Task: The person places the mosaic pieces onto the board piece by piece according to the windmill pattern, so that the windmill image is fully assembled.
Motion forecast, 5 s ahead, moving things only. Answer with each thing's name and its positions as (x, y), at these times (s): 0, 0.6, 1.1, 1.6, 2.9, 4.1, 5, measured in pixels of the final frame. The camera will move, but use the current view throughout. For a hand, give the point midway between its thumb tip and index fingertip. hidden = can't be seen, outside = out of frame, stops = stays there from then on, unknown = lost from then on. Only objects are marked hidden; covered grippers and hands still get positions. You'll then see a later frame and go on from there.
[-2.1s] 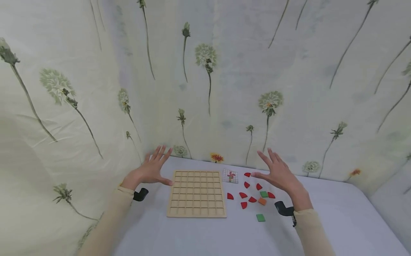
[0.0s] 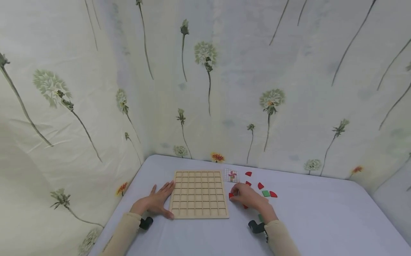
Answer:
red quarter-circle mosaic piece: (231, 196) (232, 195) (233, 196) (233, 195) (210, 181) (204, 182) (201, 181)
right hand: (237, 194) (238, 193) (239, 193) (239, 193) (218, 179) (212, 179) (210, 178)

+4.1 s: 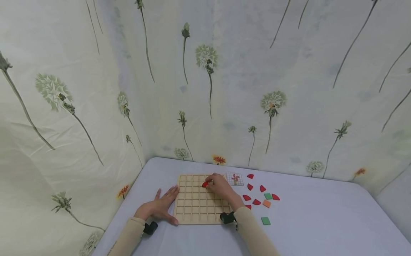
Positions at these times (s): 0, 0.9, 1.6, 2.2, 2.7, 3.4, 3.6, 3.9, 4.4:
right hand: (214, 181) (212, 181) (211, 180) (209, 181) (210, 181) (210, 177) (211, 177) (213, 180) (219, 189)

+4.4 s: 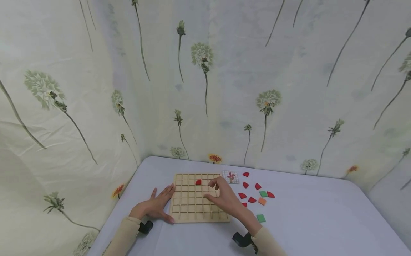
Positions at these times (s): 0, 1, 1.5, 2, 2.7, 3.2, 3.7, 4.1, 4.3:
right hand: (215, 188) (247, 182) (249, 188) (249, 193) (248, 193) (249, 193) (251, 184) (250, 192) (248, 195)

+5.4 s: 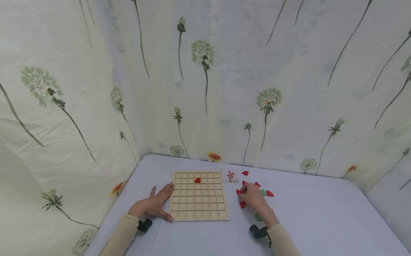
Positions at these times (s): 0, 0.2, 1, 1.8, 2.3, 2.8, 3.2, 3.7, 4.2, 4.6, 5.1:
red quarter-circle mosaic piece: (239, 192) (239, 192) (225, 188) (202, 186) (199, 186) stops
right hand: (246, 191) (247, 191) (232, 187) (209, 185) (208, 184) (206, 184) (207, 183) (206, 183) (207, 183) (207, 182) (209, 179)

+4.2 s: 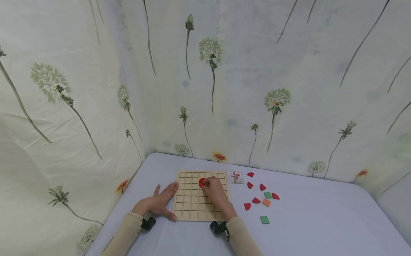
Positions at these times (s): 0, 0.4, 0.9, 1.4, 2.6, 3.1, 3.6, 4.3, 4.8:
right hand: (211, 183) (211, 183) (214, 180) (224, 186) (252, 203) (252, 204) (251, 204) stops

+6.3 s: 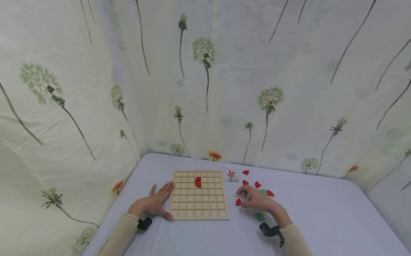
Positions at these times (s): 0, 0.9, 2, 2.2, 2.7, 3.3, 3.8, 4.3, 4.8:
red quarter-circle mosaic piece: (238, 203) (238, 203) (217, 185) (212, 184) (208, 185) stops
right hand: (245, 197) (244, 199) (225, 184) (220, 183) (215, 183) (213, 183) (212, 182) (213, 181) (226, 188)

